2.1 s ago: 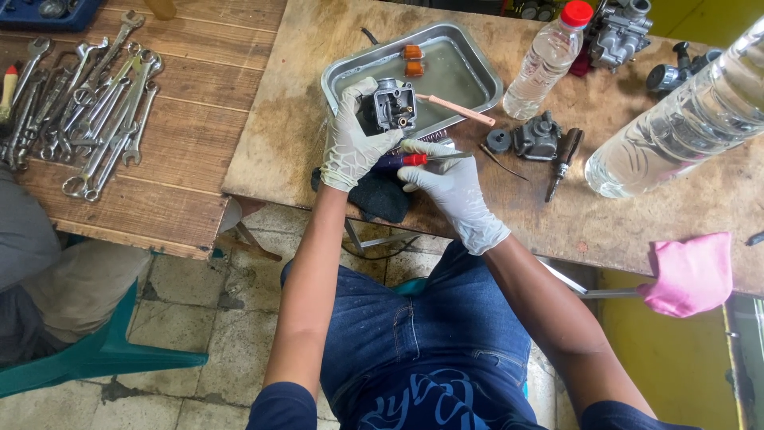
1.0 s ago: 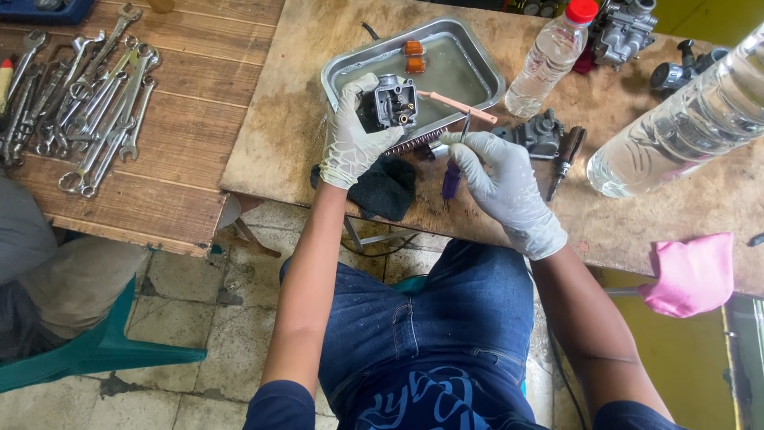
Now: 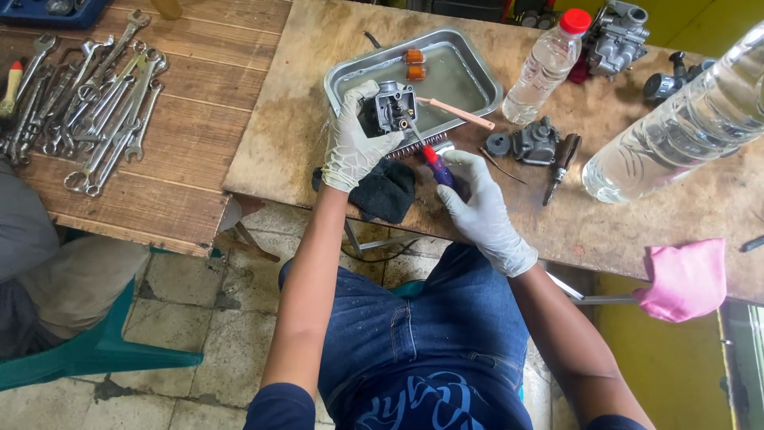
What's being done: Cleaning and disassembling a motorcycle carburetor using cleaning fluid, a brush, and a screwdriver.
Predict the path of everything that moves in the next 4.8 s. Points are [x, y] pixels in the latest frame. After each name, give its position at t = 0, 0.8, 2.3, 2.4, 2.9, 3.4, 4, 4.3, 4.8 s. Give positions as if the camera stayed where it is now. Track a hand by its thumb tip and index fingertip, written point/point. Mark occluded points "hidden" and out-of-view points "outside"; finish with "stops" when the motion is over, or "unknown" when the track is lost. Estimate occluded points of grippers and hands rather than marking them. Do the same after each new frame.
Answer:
purple and red handled screwdriver: [433, 161] [478, 99] [451, 108] [453, 107] [448, 145] [449, 159] [435, 171] stops
left hand: [395, 130]/[365, 81] [406, 132]/[376, 85] [403, 127]/[374, 89] [403, 128]/[373, 89] [402, 124]/[373, 84] [391, 123]/[376, 87] [388, 116]/[373, 88] [392, 107]/[363, 70] [395, 101]/[376, 69]
right hand: [437, 183]/[447, 149] [531, 28]/[529, 25] [515, 99]/[483, 108] [525, 125]/[486, 107] [476, 166]/[469, 152] [471, 172]/[468, 159] [445, 184]/[446, 167] [445, 183]/[444, 166] [442, 184]/[440, 170]

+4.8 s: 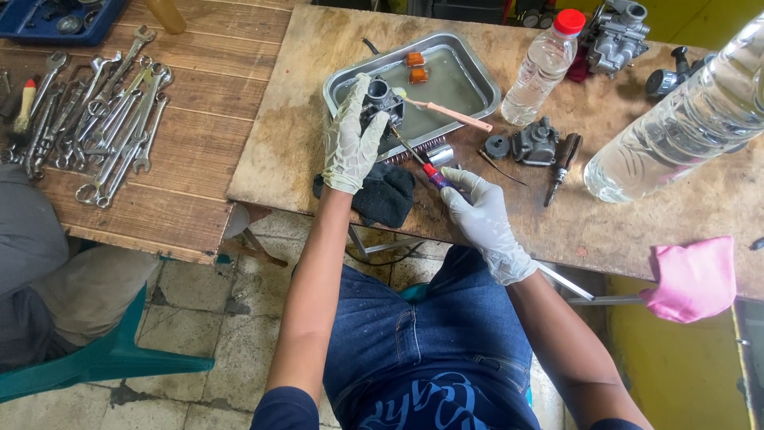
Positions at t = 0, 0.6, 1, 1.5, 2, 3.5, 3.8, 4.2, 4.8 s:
open gray carburetor body: [382, 104] [383, 105] [384, 107] [388, 107] [386, 107] [385, 105] [383, 106] [381, 105] [363, 93]
purple and red handled screwdriver: [433, 174] [433, 175] [434, 174] [423, 175] [449, 192] hidden [435, 184] [457, 184] [455, 184]
left hand: [391, 109]/[371, 78] [391, 109]/[374, 78] [391, 108]/[376, 85] [393, 111]/[374, 88] [395, 111]/[375, 90] [392, 112]/[371, 87] [386, 110]/[370, 84] [384, 105]/[366, 79] [337, 89]/[335, 79]
right hand: [440, 189]/[438, 175] [442, 188]/[440, 171] [432, 190]/[436, 171] [422, 195]/[425, 170] [454, 211]/[460, 183] [398, 135]/[411, 135] [419, 154]/[433, 147] [448, 190]/[454, 180] [450, 192]/[455, 177]

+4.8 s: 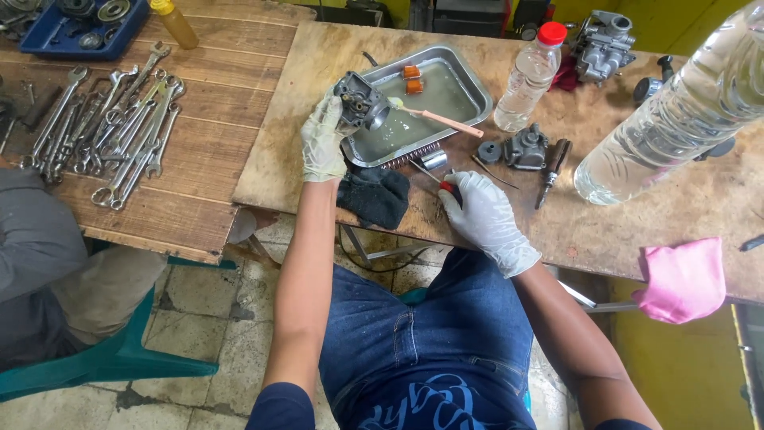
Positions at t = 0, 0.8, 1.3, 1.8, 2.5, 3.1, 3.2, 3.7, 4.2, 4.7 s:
open gray carburetor body: [361, 103] [343, 104] [367, 177] [376, 190] [381, 186] stops
purple and red handled screwdriver: [448, 188] [450, 190] [454, 188] [457, 189] [459, 189] [432, 142] [410, 140] [380, 141] [371, 143] [368, 145]
left hand: [335, 98]/[334, 89] [313, 100]/[319, 92] [345, 168]/[340, 154] [359, 179]/[356, 167] [360, 173]/[359, 166] [361, 170]/[358, 161] stops
right hand: [443, 196]/[448, 181] [451, 202]/[448, 178] [452, 202]/[450, 178] [457, 203]/[453, 178] [472, 204]/[472, 178] [465, 90]/[490, 59] [427, 83]/[454, 55] [378, 97]/[380, 64] [382, 97]/[356, 74] [375, 104]/[349, 90]

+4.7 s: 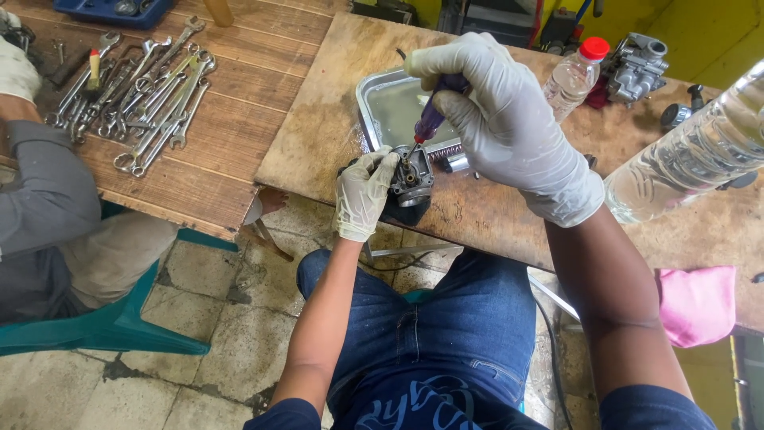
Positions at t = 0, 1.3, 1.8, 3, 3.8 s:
right hand: [440, 87]/[417, 70] [413, 170]/[423, 160] [409, 168]/[418, 165] [417, 166]/[417, 159] [410, 169]/[408, 160]

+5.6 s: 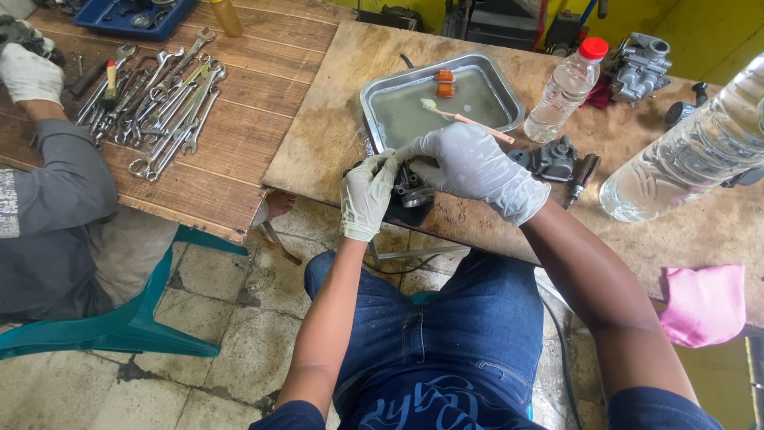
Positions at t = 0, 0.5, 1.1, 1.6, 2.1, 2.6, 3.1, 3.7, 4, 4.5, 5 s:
open gray carburetor body: [412, 180] [412, 181] [414, 177] [414, 177] [414, 178] [413, 177] [414, 179] [413, 195] [416, 192] [421, 189] [425, 189]
purple and red handled screwdriver: hidden hidden hidden hidden hidden hidden hidden [513, 174] [472, 173] [443, 175] [449, 176]
left hand: [392, 158]/[391, 153] [394, 158]/[391, 154] [397, 155]/[392, 151] [396, 158]/[392, 152] [397, 158]/[392, 153] [398, 159]/[392, 153] [394, 165]/[390, 154] [401, 181]/[399, 164] [400, 178]/[398, 160] [420, 176]/[404, 163] [422, 174]/[405, 166]
right hand: [415, 175]/[403, 161] [415, 166]/[402, 158] [489, 172]/[491, 163] [492, 157]/[493, 147] [487, 181]/[484, 173] [474, 149]/[478, 137] [508, 111]/[502, 93] [539, 126]/[512, 139] [547, 142]/[510, 145] [482, 155]/[458, 163] [496, 151]/[470, 163]

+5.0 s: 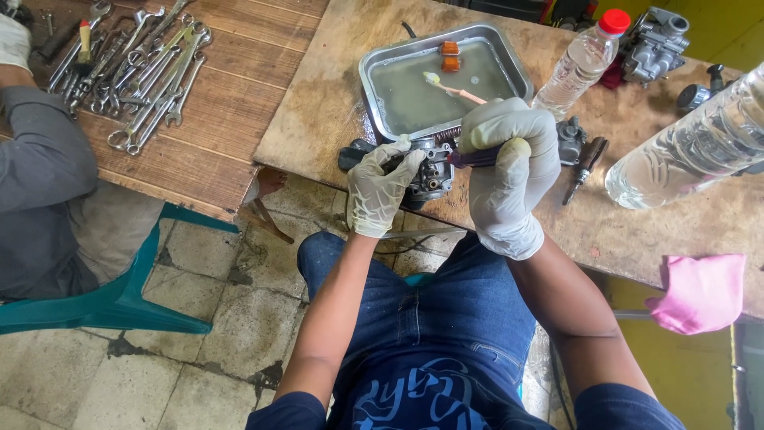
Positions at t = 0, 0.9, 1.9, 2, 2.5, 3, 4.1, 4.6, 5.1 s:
open gray carburetor body: [429, 170] [423, 164] [431, 160] [430, 160] [424, 154] stops
purple and red handled screwdriver: [463, 158] [446, 152] [457, 134] [453, 130] [434, 108] [426, 106] [421, 101] stops
left hand: [426, 154]/[407, 144] [414, 149]/[399, 143] [415, 145]/[405, 159] [411, 145]/[402, 157] [412, 143]/[394, 143] [443, 168]/[403, 125] [443, 167]/[409, 128] stops
right hand: [519, 131]/[486, 143] [459, 139]/[482, 106] [515, 80]/[490, 90] [503, 78]/[482, 93] [461, 22]/[451, 52] [451, 20]/[440, 48] [436, 34]/[433, 15] [440, 40]/[428, 8] [422, 42]/[421, 1]

